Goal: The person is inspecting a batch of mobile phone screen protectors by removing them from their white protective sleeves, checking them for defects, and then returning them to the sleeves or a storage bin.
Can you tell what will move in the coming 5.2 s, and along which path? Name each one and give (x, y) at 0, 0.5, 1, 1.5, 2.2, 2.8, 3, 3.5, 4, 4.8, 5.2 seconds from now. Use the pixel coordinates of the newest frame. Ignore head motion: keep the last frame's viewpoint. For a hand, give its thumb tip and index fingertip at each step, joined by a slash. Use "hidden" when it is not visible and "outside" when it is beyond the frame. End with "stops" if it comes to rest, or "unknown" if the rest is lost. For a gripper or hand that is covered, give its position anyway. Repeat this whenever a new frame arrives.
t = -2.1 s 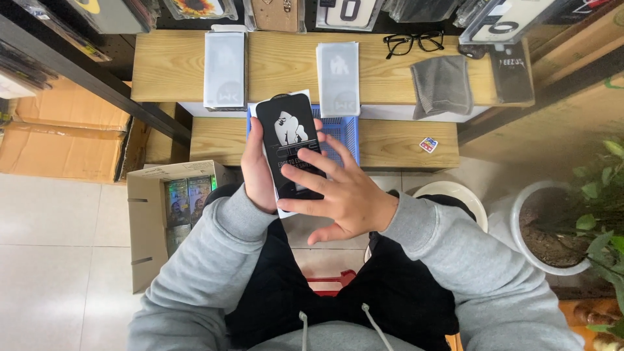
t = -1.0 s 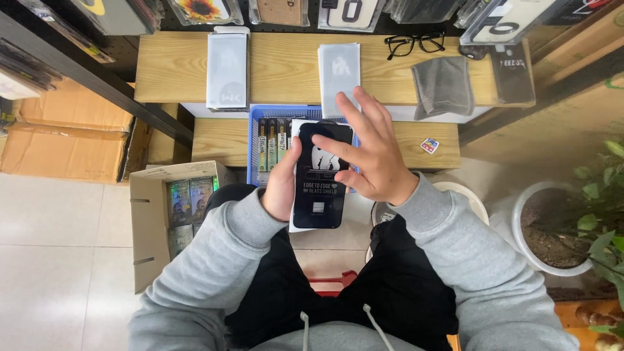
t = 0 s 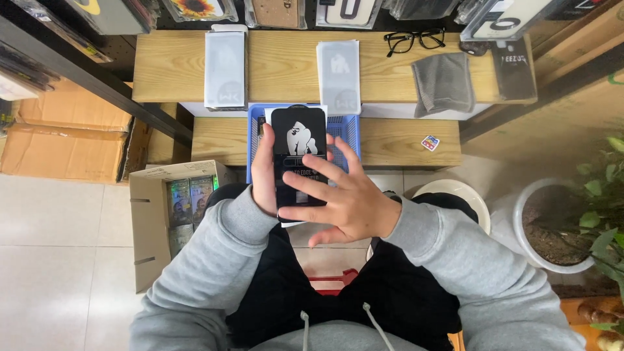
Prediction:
black glass screen protector with gorilla print: (300, 161) (320, 179) (337, 150) (340, 143) (323, 114) (308, 119) (305, 134) (309, 133) (337, 152) (329, 160) (315, 142)
white protective sleeve: (294, 161) (298, 170) (317, 136) (321, 132) (317, 114) (306, 114) (302, 132) (306, 131) (308, 136) stops
left hand: (264, 122)/(325, 127) (294, 142)/(339, 146) (312, 105)/(367, 124) (316, 98)/(370, 117) (290, 71)/(346, 83) (268, 78)/(332, 90) (269, 90)/(332, 102) (273, 96)/(332, 98) (324, 107)/(362, 105) (309, 116)/(346, 105) (278, 105)/(337, 111)
right hand: (310, 250)/(278, 217) (335, 189)/(311, 145) (365, 133)/(340, 74) (375, 119)/(366, 61) (302, 198)/(283, 159) (312, 220)/(280, 185) (314, 230)/(282, 196) (312, 207)/(281, 177) (356, 152)/(328, 106) (345, 166)/(326, 113) (315, 232)/(283, 190)

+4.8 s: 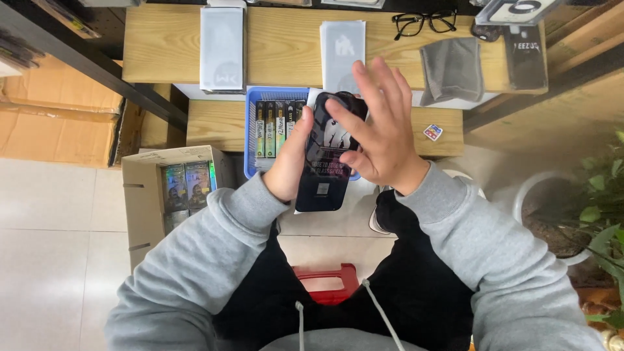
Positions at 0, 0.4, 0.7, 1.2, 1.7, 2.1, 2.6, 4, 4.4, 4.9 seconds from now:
black glass screen protector with gorilla print: (330, 154) (315, 135) (305, 132) (316, 144) (328, 169) (327, 164) (321, 152) (289, 140) (268, 128) (248, 123)
white protective sleeve: (312, 137) (309, 133) (298, 130) (295, 133) (319, 122) (309, 119) (294, 142) (282, 122) (260, 113) (241, 112)
left hand: (309, 107)/(348, 94) (275, 94)/(340, 101) (264, 89)/(329, 98) (284, 99)/(338, 96) (314, 125)/(342, 104) (312, 128)/(353, 114) (288, 116)/(343, 115) (239, 90)/(313, 96) (210, 87)/(278, 80) (178, 92)/(240, 67)
right hand: (347, 162)/(328, 104) (315, 232)/(280, 187) (304, 241)/(267, 204) (315, 200)/(281, 161) (346, 174)/(324, 117) (349, 162)/(335, 101) (355, 150)/(349, 87) (338, 191)/(313, 132) (338, 214)/(310, 152) (308, 220)/(290, 190)

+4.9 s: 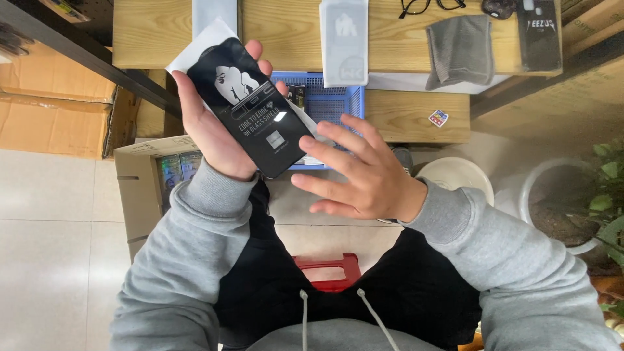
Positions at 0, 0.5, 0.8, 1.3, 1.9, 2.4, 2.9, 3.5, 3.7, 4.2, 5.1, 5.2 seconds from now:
black glass screen protector with gorilla print: (250, 108) (271, 124) (279, 122) (283, 127) (269, 123) (285, 127) (283, 129) (271, 127) (273, 127) (273, 125) (325, 163) (326, 166)
white protective sleeve: (242, 96) (264, 108) (277, 117) (280, 122) (277, 126) (279, 124) (280, 133) (275, 132) (276, 132) (277, 126) (302, 151) (308, 151)
left hand: (175, 73)/(241, 47) (202, 78)/(275, 66) (228, 86)/(313, 88) (232, 90)/(262, 51) (218, 82)/(262, 52) (239, 88)/(263, 58) (231, 85)/(273, 70) (222, 83)/(267, 63) (222, 84)/(268, 61) (223, 83)/(263, 46) (290, 120)/(346, 112) (297, 123)/(350, 96)
right hand: (313, 211)/(294, 179) (301, 187)/(294, 191) (301, 190)/(297, 192) (312, 213)/(290, 202) (332, 209)/(310, 179) (319, 222)/(292, 196) (323, 210)/(297, 187) (342, 208)/(318, 167) (345, 215)/(322, 170) (355, 220)/(322, 170) (351, 185)/(319, 127) (358, 175)/(330, 115)

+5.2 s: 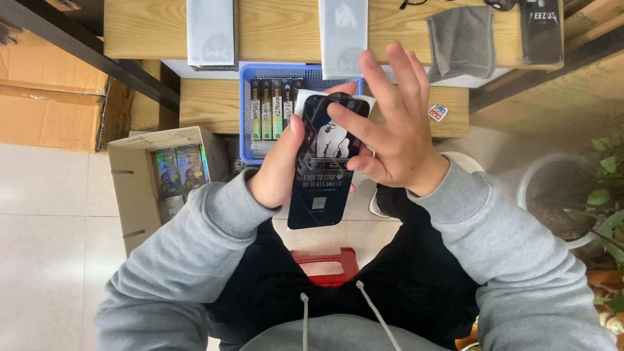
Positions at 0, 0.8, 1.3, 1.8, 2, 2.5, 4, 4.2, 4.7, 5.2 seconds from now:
black glass screen protector with gorilla print: (326, 162) (311, 143) (311, 146) (329, 174) (331, 173) (327, 156) (283, 117) (269, 107) (249, 99) (280, 110)
white protective sleeve: (307, 146) (306, 142) (305, 146) (330, 118) (329, 120) (297, 107) (276, 105) (261, 102) (238, 110) (264, 124)
left hand: (296, 116)/(351, 89) (268, 96)/(322, 69) (263, 100)/(325, 71) (325, 127)/(361, 112) (327, 129)/(371, 114) (292, 120)/(344, 103) (226, 79)/(268, 40) (208, 74)/(240, 35) (181, 74)/(197, 33) (239, 71)/(252, 42)
right hand: (358, 171)/(331, 109) (326, 230)/(290, 181) (312, 224)/(278, 183) (355, 181)/(324, 121) (358, 176)/(334, 112) (359, 149)/(349, 76) (349, 173)/(319, 110) (349, 176)/(314, 121) (354, 190)/(314, 146) (337, 231)/(299, 182)

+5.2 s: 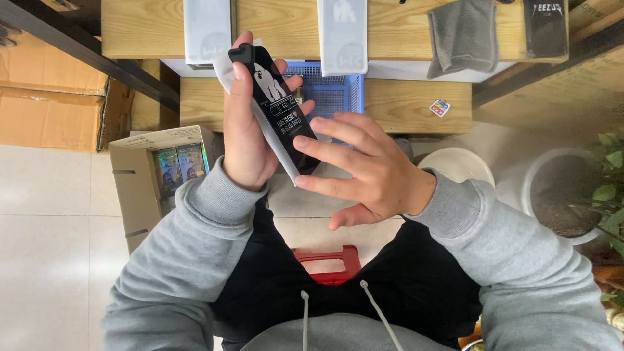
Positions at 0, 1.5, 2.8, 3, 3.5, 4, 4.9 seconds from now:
black glass screen protector with gorilla print: (277, 107) (343, 141) (371, 146) (369, 146) (368, 145) stops
white protective sleeve: (261, 122) (318, 136) stops
left hand: (234, 69)/(247, 38) (349, 139)/(335, 76) (324, 103)/(326, 139) (324, 104)/(324, 140) (328, 108)/(333, 131) (332, 103)/(338, 115) (327, 108)/(336, 119)
right hand: (335, 230)/(297, 180) (354, 125)/(342, 78) (422, 100)/(337, 92) (417, 110)/(335, 96) (414, 130)/(334, 99) (378, 140)/(339, 94) (405, 106)/(339, 93)

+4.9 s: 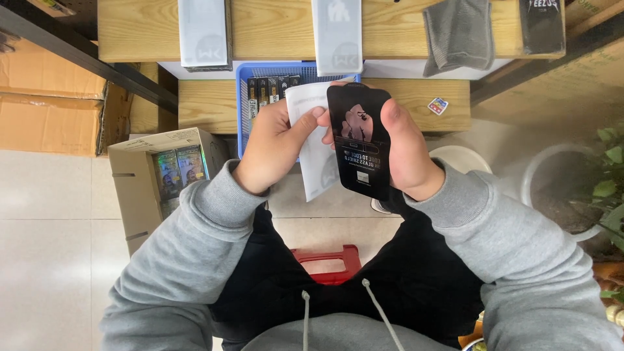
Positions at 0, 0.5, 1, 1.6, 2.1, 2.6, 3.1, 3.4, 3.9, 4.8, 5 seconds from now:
black glass screen protector with gorilla print: (360, 140) (365, 140) (371, 142) (365, 137) (365, 133) (352, 150) (351, 144) (351, 142) (348, 148) (357, 121) (371, 134)
white protective sleeve: (315, 140) (315, 140) (312, 135) (315, 132) (321, 133) (314, 135) (314, 134) (316, 126) (313, 120) (325, 126) (331, 139)
left hand: (321, 108)/(330, 119) (321, 106)/(322, 129) (319, 109)/(320, 133) (322, 107)/(329, 125) (325, 118)/(324, 121) (327, 119)/(323, 122) (328, 121)/(314, 134) (331, 125)/(322, 132) (328, 124)/(306, 139) (343, 150)/(345, 104) (344, 172)/(355, 98)
right hand: (396, 105)/(332, 93) (403, 80)/(333, 85) (415, 87)/(334, 90) (384, 137)/(344, 79) (337, 174)/(359, 84) (327, 194)/(338, 113) (323, 186)/(344, 106) (325, 186)/(347, 102) (323, 194)/(339, 113) (351, 155)/(365, 67) (375, 158)/(375, 61)

